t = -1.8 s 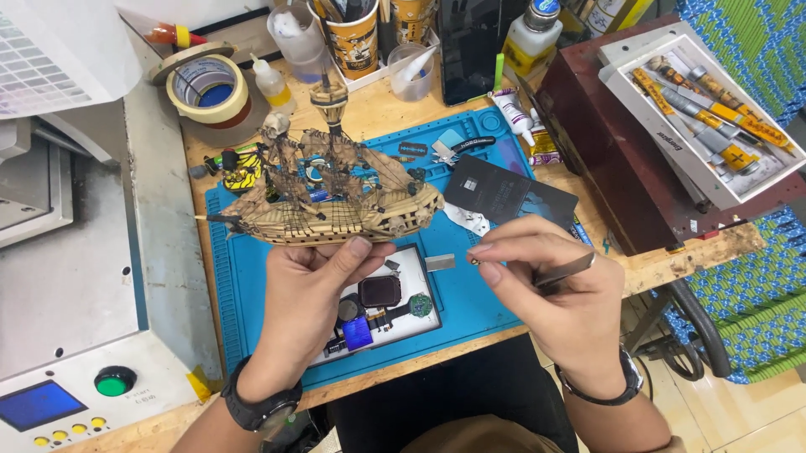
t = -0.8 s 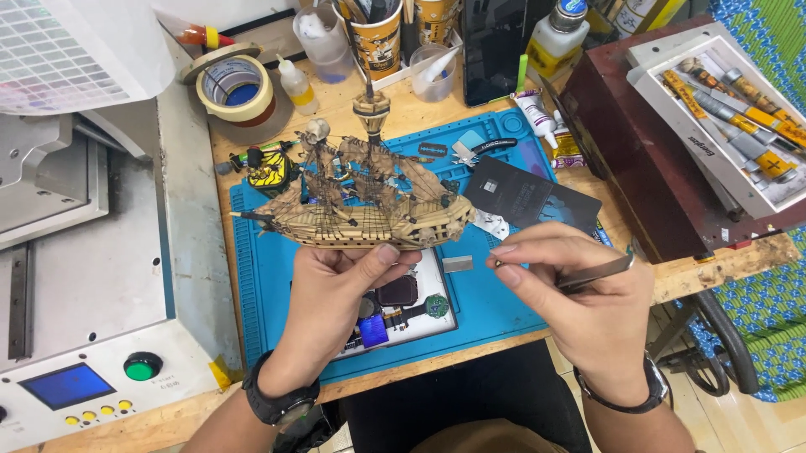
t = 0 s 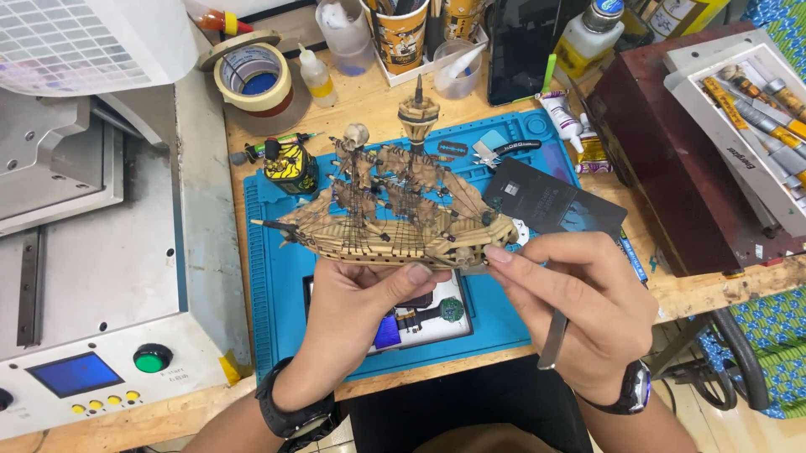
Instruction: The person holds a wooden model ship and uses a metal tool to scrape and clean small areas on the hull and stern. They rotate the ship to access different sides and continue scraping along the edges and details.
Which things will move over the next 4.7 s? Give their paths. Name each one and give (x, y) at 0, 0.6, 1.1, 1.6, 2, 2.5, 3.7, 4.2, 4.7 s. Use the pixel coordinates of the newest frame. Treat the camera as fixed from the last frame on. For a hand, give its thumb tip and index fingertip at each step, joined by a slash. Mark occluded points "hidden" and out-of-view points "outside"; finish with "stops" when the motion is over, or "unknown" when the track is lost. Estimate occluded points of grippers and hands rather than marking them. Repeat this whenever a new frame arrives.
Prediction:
wooden model pirate ship: (393, 226) (405, 226) (414, 245) (414, 248) (404, 250) (402, 255) (393, 256) (402, 263) (409, 393)
metal tweezers: (555, 333) (673, 358) (709, 379) (680, 389) (627, 392) (588, 393) (536, 365) (543, 371) (618, 443)
tiny wooden window piece: (486, 258) (550, 296) (571, 319) (560, 330) (516, 316) hidden hidden hidden hidden
left hand: (426, 272)/(434, 271) (424, 278)/(428, 299) (416, 301)/(422, 323) (418, 304)/(421, 318) (428, 303)/(433, 310) (431, 312)/(425, 273) (437, 301)/(437, 271) (443, 312)/(442, 272) outside/(463, 410)
right hand: (493, 266)/(501, 254) (553, 296)/(562, 275) (575, 319)/(583, 298) (563, 323)/(572, 312) (517, 312)/(534, 301) (499, 301)/(516, 292) (497, 275)/(505, 259) (504, 283)/(507, 266) outside/(538, 432)

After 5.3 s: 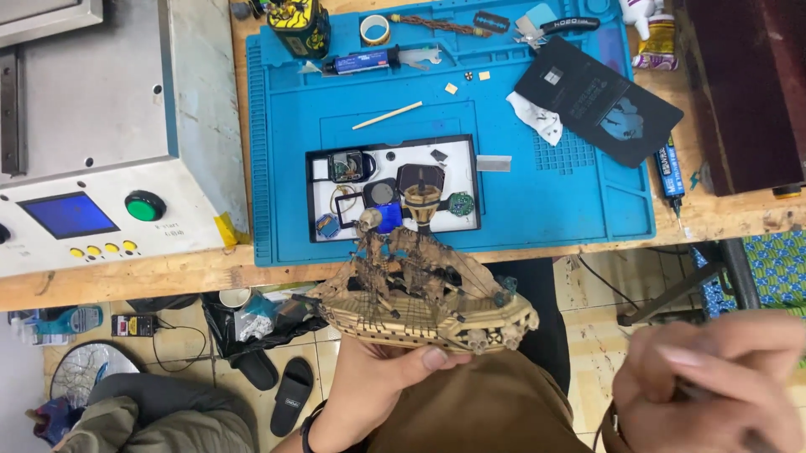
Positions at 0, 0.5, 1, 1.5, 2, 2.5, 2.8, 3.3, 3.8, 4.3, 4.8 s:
wooden model pirate ship: (413, 308) (402, 302) (405, 306) (397, 312) (399, 314) (399, 314) (401, 314) (400, 314) stops
metal tweezers: (712, 405) (686, 366) (671, 395) (679, 373) (650, 385) (543, 408) (567, 391) (538, 392) (537, 388) (539, 397) (543, 398)
left hand: (441, 348)/(444, 317) (435, 341)/(416, 370) (426, 346)/(433, 319) (416, 347)/(423, 326) (417, 347)/(421, 331) (417, 349)/(424, 329) (418, 350)/(419, 307) (416, 350)/(416, 302) (420, 356)/(415, 314) (418, 359)/(418, 331) (419, 358)/(415, 327)
right hand: (676, 329)/(655, 347) (769, 372)/(660, 336) (699, 370)/(644, 393) (734, 332)/(690, 341) (631, 443)/(625, 355) (611, 438)/(576, 418) (581, 430)/(574, 389) (534, 449)/(551, 393) (533, 427)/(537, 380) (524, 432)/(521, 385) (522, 424)/(523, 379)

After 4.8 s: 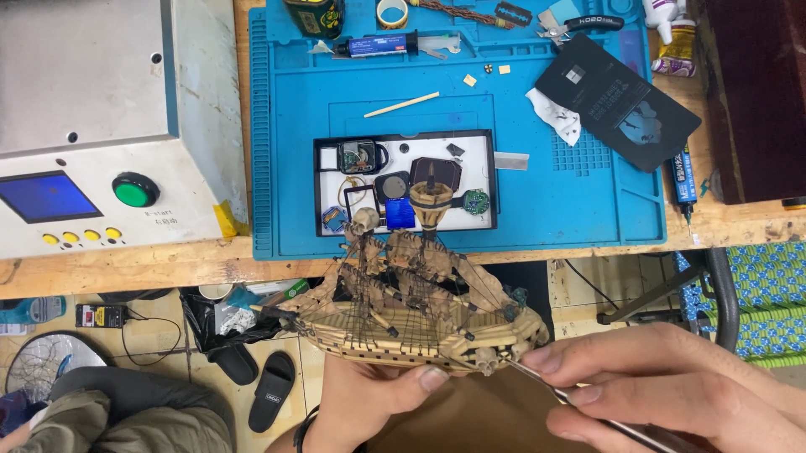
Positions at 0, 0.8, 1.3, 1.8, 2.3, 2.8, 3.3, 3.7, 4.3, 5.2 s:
wooden model pirate ship: (416, 321) (409, 315) (384, 272) (383, 281) (384, 323) (389, 342) (385, 350) (383, 326) (374, 257) (399, 293)
metal tweezers: (592, 410) (610, 416) (705, 347) (646, 370) (655, 384) (659, 405) (661, 406) (654, 382) (554, 408) outside
left hand: (440, 362)/(433, 329) (437, 354)/(442, 326) (418, 315)/(393, 323) (420, 323)/(408, 302) (425, 347)/(388, 288) (429, 358)/(386, 300) (427, 366)/(404, 311) (422, 350)/(391, 305) (412, 309)/(388, 233) (427, 340)/(410, 282)
right hand: (565, 436)/(574, 391) (625, 437)/(633, 403) (580, 308)/(550, 322) (517, 350)/(539, 237) (495, 348)/(511, 259) (502, 354)/(513, 276) (504, 369)/(514, 294) (511, 364)/(515, 273) (511, 317)/(551, 279) (512, 350)/(507, 369)

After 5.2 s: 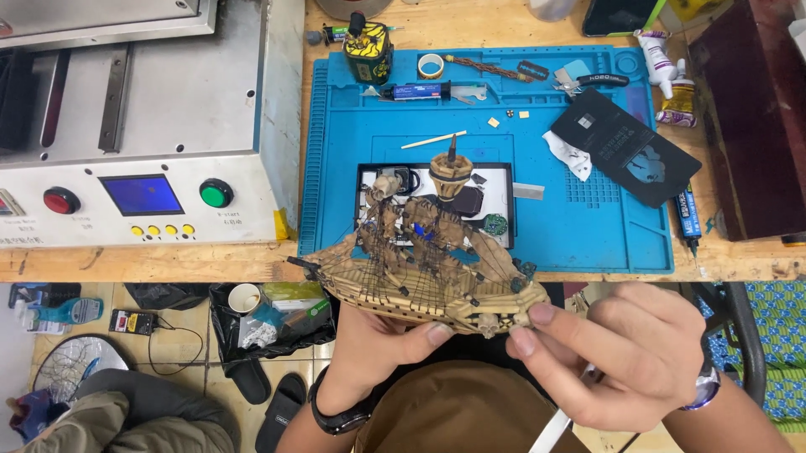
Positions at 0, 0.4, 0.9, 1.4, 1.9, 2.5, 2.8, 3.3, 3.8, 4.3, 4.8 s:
wooden model pirate ship: (426, 283) (422, 285) (418, 286) (416, 281) (413, 279) (410, 282) (407, 277) (419, 279) stops
metal tweezers: (564, 413) (556, 416) (551, 415) (547, 418) (573, 407) (594, 435) (635, 425) (602, 412) (576, 402) stops
left hand: (447, 322)/(435, 276) (444, 324)/(437, 289) (441, 323)/(434, 285) (438, 320)/(431, 286) (437, 313)/(429, 268) (446, 323)/(438, 281) (441, 320)/(445, 289) (454, 321)/(447, 276) (453, 318)/(454, 299) (453, 320)/(453, 296) (449, 321)/(440, 289)
right hand: (517, 330)/(512, 339) (519, 334)/(513, 344) (515, 326)/(505, 341) (509, 328)/(498, 335) (530, 324)/(515, 335) (569, 374)/(566, 348) outside/(608, 390) (582, 399)/(555, 357) (546, 383)/(537, 346) stops

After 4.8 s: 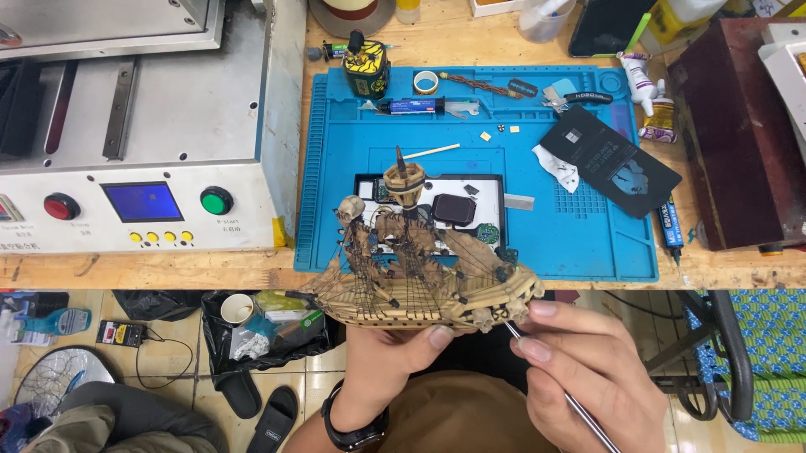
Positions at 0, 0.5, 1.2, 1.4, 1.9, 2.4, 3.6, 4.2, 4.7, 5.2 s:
wooden model pirate ship: (416, 287) (411, 290) (412, 290) (412, 290) (410, 289) (409, 284) (404, 328) (408, 334) stops
metal tweezers: (569, 398) (569, 401) (571, 402) (571, 401) (569, 402) (569, 400) (594, 380) (600, 377) (599, 377) (598, 384)
left hand: (447, 322)/(437, 292) (445, 326)/(439, 298) (444, 327)/(439, 313) (446, 326)/(438, 300) (444, 326)/(431, 289) (443, 322)/(433, 285) (451, 338)/(429, 293) (451, 341)/(433, 308) (449, 340)/(423, 300) (443, 360)/(411, 300)
right hand: (539, 371)/(528, 343) (538, 376)/(527, 343) (538, 371)/(528, 344) (538, 367)/(529, 341) (533, 365)/(527, 342) (535, 368)/(526, 338) (506, 335)/(541, 278) (509, 339)/(543, 281) stops

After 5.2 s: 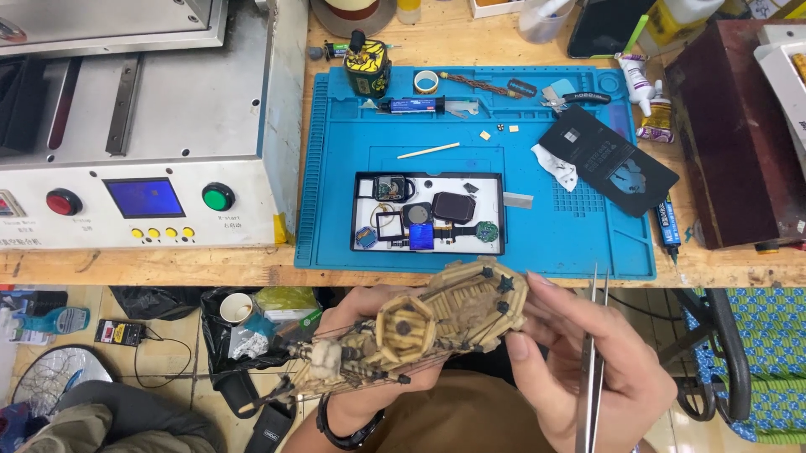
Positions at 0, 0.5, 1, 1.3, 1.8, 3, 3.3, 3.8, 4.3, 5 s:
wooden model pirate ship: (409, 330) (407, 330) (427, 194) (452, 163) (445, 180) (438, 198) (439, 184) (444, 187) (445, 191) (440, 169)
metal tweezers: (591, 375) (590, 374) (579, 331) (579, 287) (580, 295) (576, 303) (580, 305) (586, 297) (586, 300) (583, 280)
left hand: (440, 353)/(409, 294) (441, 344)/(404, 296) (451, 236)/(450, 200) (472, 204)/(461, 170) (480, 222)/(458, 184) (480, 216)/(451, 195) (460, 226)/(455, 190) (467, 229)/(457, 189) (467, 232)/(463, 196) (462, 208)/(449, 161)
right hand: (510, 333)/(542, 278) (511, 332)/(543, 278) (521, 259)/(549, 205) (534, 231)/(567, 185) (537, 225)/(571, 189) (529, 234)/(564, 201) (526, 241)/(566, 196) (528, 235)/(573, 198) (529, 237)/(572, 201) (536, 221)/(568, 182)

